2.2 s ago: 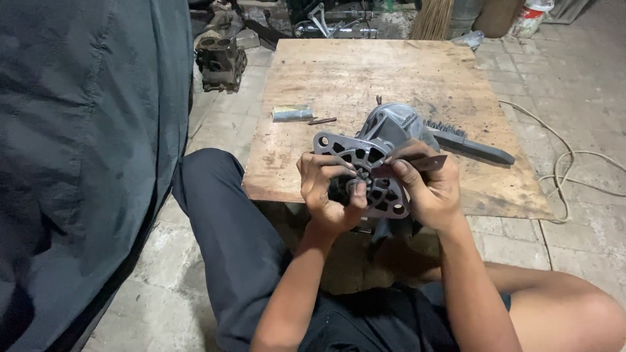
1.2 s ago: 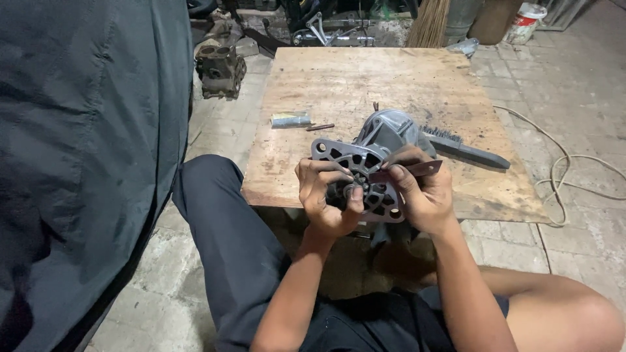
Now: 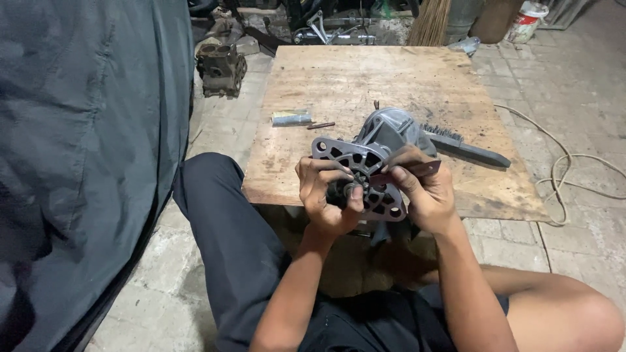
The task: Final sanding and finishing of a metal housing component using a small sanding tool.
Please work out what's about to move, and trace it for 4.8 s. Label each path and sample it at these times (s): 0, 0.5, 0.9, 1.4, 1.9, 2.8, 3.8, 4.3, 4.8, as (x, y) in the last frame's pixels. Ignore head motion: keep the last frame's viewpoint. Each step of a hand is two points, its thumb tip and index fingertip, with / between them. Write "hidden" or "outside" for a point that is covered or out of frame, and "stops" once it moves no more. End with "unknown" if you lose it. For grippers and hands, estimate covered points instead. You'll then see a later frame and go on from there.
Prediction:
thin flat reddish metal blade: (405, 173) (405, 174) (411, 172) (413, 173) (412, 175) (407, 186) (412, 182) stops
right hand: (392, 170)/(386, 178) (394, 167)/(386, 170) (399, 165)/(390, 166) (403, 163)/(394, 162) (400, 167)/(393, 167) (391, 172)/(387, 172) (401, 181)/(396, 179) (399, 175)/(395, 175) (401, 175)/(395, 176)

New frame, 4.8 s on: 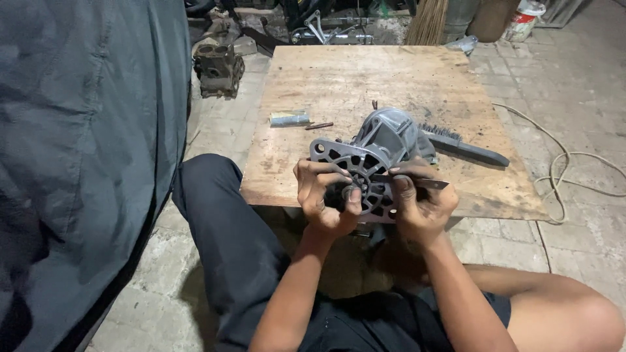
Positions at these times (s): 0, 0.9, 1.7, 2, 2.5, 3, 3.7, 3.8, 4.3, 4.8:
thin flat reddish metal blade: (411, 181) (410, 181) (414, 176) (411, 182) (418, 177) (413, 189) (407, 185) (412, 183) (424, 184) (413, 185)
right hand: (400, 174)/(393, 176) (394, 181)/(390, 179) (400, 176)/(386, 173) (396, 176)/(386, 175) (407, 173)/(393, 172) (401, 188)/(390, 185) (395, 182)/(387, 180) (398, 183)/(390, 183) (413, 181)/(400, 181) (399, 182)/(389, 185)

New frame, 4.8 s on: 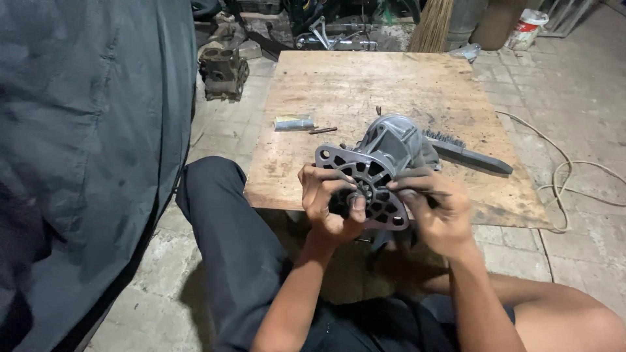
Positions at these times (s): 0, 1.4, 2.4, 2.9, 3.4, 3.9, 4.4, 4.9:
thin flat reddish metal blade: (416, 191) (412, 192) (502, 212) (505, 215) (502, 214) stops
right hand: (402, 188)/(392, 190) (400, 193)/(391, 191) (497, 198)/(574, 173) (499, 202)/(575, 170) (496, 200)/(564, 167) (492, 201)/(559, 169) (491, 201)/(553, 166) (490, 201)/(554, 166)

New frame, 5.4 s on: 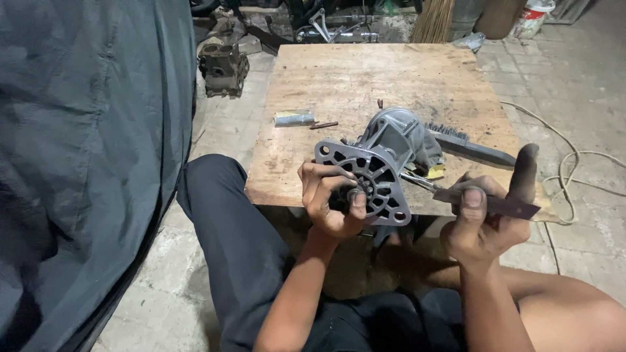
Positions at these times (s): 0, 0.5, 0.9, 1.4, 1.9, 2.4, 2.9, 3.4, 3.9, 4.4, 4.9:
thin flat reddish metal blade: (486, 202) (482, 199) (438, 191) (425, 186) (411, 191) (409, 192) (420, 189) (413, 187) (406, 194) stops
right hand: (476, 193)/(534, 153) (472, 186)/(528, 148) (426, 183)/(451, 149) (400, 180)/(407, 160) (391, 180)/(387, 172) (391, 183)/(387, 173) (394, 185)/(393, 182) (406, 192)/(399, 183) (396, 189)/(388, 186) (397, 183)/(388, 182) (396, 183)/(388, 186)

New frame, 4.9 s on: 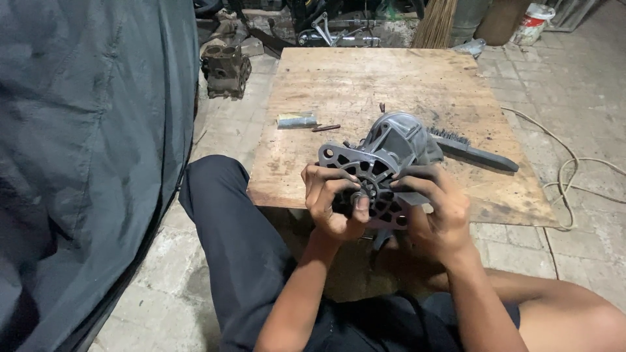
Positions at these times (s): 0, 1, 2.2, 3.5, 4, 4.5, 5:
thin flat reddish metal blade: (410, 195) (416, 191) (415, 189) (385, 197) (390, 201) (391, 194) (383, 199)
right hand: (401, 184)/(393, 187) (412, 182)/(401, 185) (408, 184)/(402, 179) (395, 192)/(388, 188) (392, 194)/(386, 187) (398, 191)/(389, 189) (392, 195)/(379, 194)

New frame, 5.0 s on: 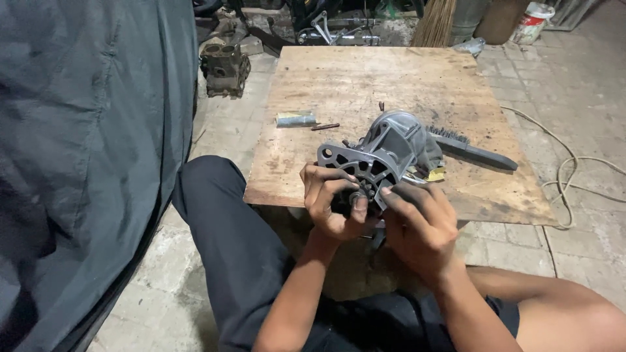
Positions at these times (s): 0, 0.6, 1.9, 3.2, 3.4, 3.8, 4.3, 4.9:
thin flat reddish metal blade: (382, 198) (413, 190) (414, 183) (407, 196) (424, 181) (410, 191) (401, 197) (393, 201)
right hand: (392, 194)/(379, 194) (416, 192)/(419, 190) (412, 183)/(424, 184) (402, 188)/(394, 187) (424, 181)/(422, 186) (410, 182)/(399, 185) (404, 188)/(391, 189) (407, 192)/(388, 190)

